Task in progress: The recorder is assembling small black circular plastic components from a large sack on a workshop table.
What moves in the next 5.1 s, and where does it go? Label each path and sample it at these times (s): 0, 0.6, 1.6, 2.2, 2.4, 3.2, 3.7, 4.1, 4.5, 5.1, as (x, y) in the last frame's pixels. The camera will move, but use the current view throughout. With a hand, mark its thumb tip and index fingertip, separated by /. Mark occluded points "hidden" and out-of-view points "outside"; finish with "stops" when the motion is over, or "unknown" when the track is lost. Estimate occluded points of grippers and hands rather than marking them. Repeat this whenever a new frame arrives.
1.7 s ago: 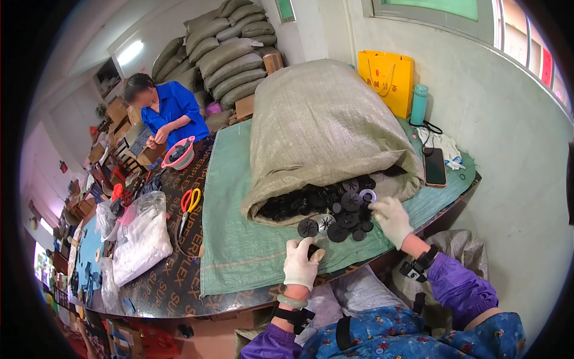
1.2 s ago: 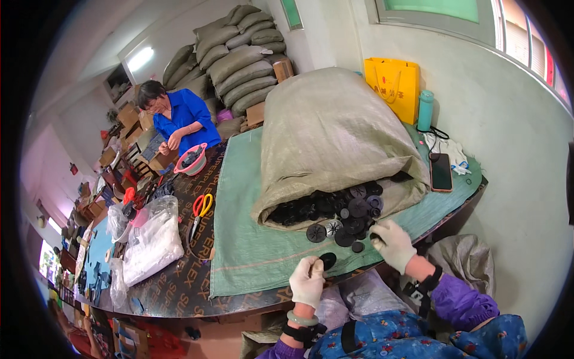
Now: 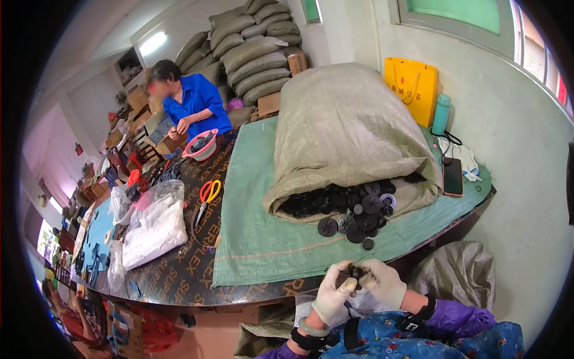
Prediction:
black plastic disc: (353, 273) (344, 260) hidden hidden hidden hidden hidden hidden hidden hidden
small black round cap: (368, 243) (366, 243) (352, 266) hidden hidden hidden hidden hidden hidden hidden
black plastic disc: (355, 233) (355, 233) (347, 262) (348, 272) (350, 274) (354, 270) hidden hidden hidden hidden
shiny spoked black disc: (344, 223) (344, 223) (344, 223) (344, 223) (344, 223) (344, 223) (344, 223) (339, 222) (343, 253) (351, 271)
left hand: (355, 281)/(353, 267) (348, 257)/(345, 246) (348, 263)/(349, 258) (361, 278)/(349, 257) (363, 279)/(350, 259) (365, 277)/(356, 261) (344, 239)/(342, 235) (345, 237)/(341, 229) (336, 252)/(333, 253) (359, 275)/(347, 254)
right hand: (362, 276)/(361, 268) (367, 256)/(368, 247) (353, 275)/(350, 261) (357, 269)/(353, 263) (359, 272)/(354, 266) (360, 270)/(361, 262) (383, 226)/(384, 218) (379, 246)/(378, 236) (374, 252)/(374, 239) (358, 273)/(356, 261)

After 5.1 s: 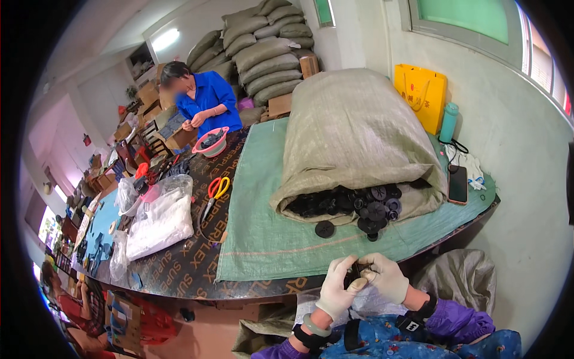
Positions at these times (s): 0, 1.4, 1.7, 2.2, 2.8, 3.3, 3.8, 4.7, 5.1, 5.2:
shiny spoked black disc: (355, 272) (253, 342) hidden hidden hidden hidden hidden hidden hidden hidden
black plastic disc: (325, 229) (325, 229) (325, 229) (325, 229) (328, 243) (345, 268) (347, 272) (353, 271) (354, 277) (361, 274)
left hand: (363, 276)/(353, 255) (252, 338)/(257, 329) (275, 349)/(267, 345) (327, 257)/(325, 242) (329, 248)/(326, 241) (343, 274)/(342, 267) (351, 280)/(348, 263) (357, 283)/(352, 265) (367, 283)/(356, 260) (364, 278)/(355, 259)
right hand: (362, 275)/(360, 263) (386, 245)/(379, 249) (393, 241)/(388, 243) (376, 242)/(375, 233) (365, 245)/(366, 236) (355, 265)/(351, 261) (352, 281)/(350, 266) (359, 275)/(357, 267) (360, 271)/(361, 271) (365, 266)/(366, 264)

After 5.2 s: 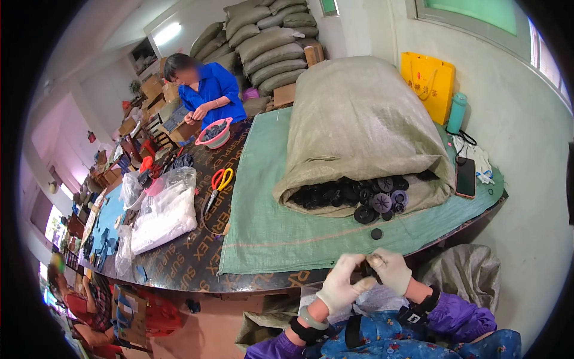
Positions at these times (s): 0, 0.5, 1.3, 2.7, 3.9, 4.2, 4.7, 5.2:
small black round cap: (376, 233) (377, 239) (360, 255) hidden hidden hidden hidden hidden
black plastic disc: (364, 215) (364, 214) (353, 256) (357, 250) hidden hidden hidden hidden
black plastic disc: hidden hidden (367, 214) (367, 214) (364, 215) (351, 231) (353, 264) (342, 275)
left hand: (366, 272)/(357, 253) (360, 231)/(357, 222) (358, 260)/(358, 248) (344, 245)/(353, 236) (367, 231)/(366, 226) (350, 233)/(348, 228) (350, 269)/(351, 263) (353, 282)/(341, 262)
right hand: (368, 261)/(369, 258) (375, 250)/(376, 242) (362, 263)/(359, 251) (381, 246)/(382, 244) (395, 233)/(398, 222) (394, 235)/(397, 226) (355, 276)/(354, 260) (349, 277)/(347, 267)

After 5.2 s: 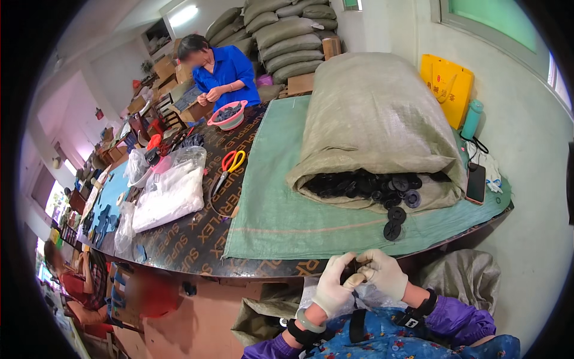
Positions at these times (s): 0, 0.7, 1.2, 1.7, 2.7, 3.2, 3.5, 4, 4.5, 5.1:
left hand: (364, 275)/(353, 254) (360, 276)/(346, 255) (364, 279)/(348, 255) (349, 274)/(345, 260) (358, 275)/(347, 254) (353, 274)/(347, 258) (353, 273)/(346, 255) (341, 267)/(346, 257) (339, 265)/(348, 259) (351, 273)/(348, 268)
right hand: (359, 269)/(358, 259) (356, 270)/(352, 262) (357, 265)/(355, 262) (353, 277)/(349, 264) (355, 272)/(356, 263) (350, 275)/(350, 260) (352, 270)/(353, 262) (349, 275)/(352, 258) (347, 273)/(351, 253) (353, 268)/(352, 263)

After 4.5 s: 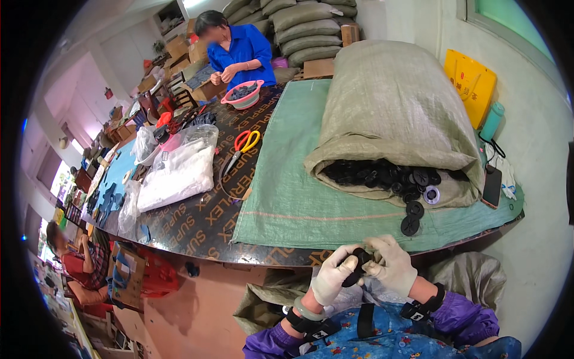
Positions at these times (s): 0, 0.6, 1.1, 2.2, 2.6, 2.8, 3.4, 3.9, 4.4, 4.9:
black plastic disc: (360, 258) (363, 257) (366, 258) (373, 258) (371, 259) (362, 262) (276, 292) hidden hidden hidden
black plastic disc: (410, 225) (410, 225) (410, 225) (410, 225) (410, 225) (410, 225) (410, 225) (410, 225) (404, 229) (386, 230)
left hand: (355, 258)/(364, 252) (366, 267)/(363, 261) (370, 267)/(366, 258) (380, 279)/(375, 244) (382, 277)/(370, 242) (378, 282)/(366, 247) (271, 290)/(272, 274) (272, 288)/(275, 288) (401, 234)/(399, 218) (395, 234)/(396, 227)
right hand: (363, 267)/(367, 246) (369, 262)/(367, 256) (372, 263)/(371, 262) (387, 254)/(373, 262) (377, 267)/(377, 250) (372, 270)/(371, 253) (401, 247)/(391, 243) (434, 220)/(431, 214) (415, 220)/(416, 207) (398, 210)/(401, 204)

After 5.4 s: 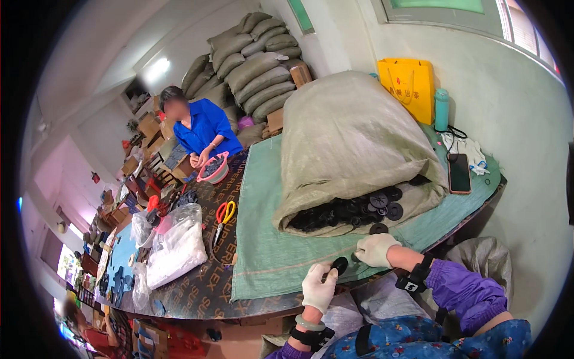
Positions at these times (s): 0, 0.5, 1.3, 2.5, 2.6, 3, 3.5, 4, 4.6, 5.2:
black plastic disc: (378, 231) (378, 231) (378, 231) (378, 231) (378, 231) (378, 231) (379, 230) (347, 249) (354, 282) (359, 280)
small black round cap: hidden hidden (342, 268) (350, 268) (350, 268) (370, 260) stops
left hand: (334, 270)/(332, 268) (332, 272)/(331, 270) (331, 268)/(332, 270) (355, 277)/(346, 261) (359, 277)/(344, 260) (351, 266)/(353, 258) (381, 244)/(379, 232) (348, 249)/(345, 244) (358, 288)/(359, 273) (364, 289)/(360, 273)
right hand: (358, 256)/(364, 251) (355, 257)/(359, 252) (342, 271)/(337, 260) (350, 272)/(351, 267) (351, 270)/(353, 271) (374, 248)/(374, 241) (387, 231)/(385, 224) (388, 243)/(389, 237) (364, 288)/(360, 278) (365, 285)/(366, 277)

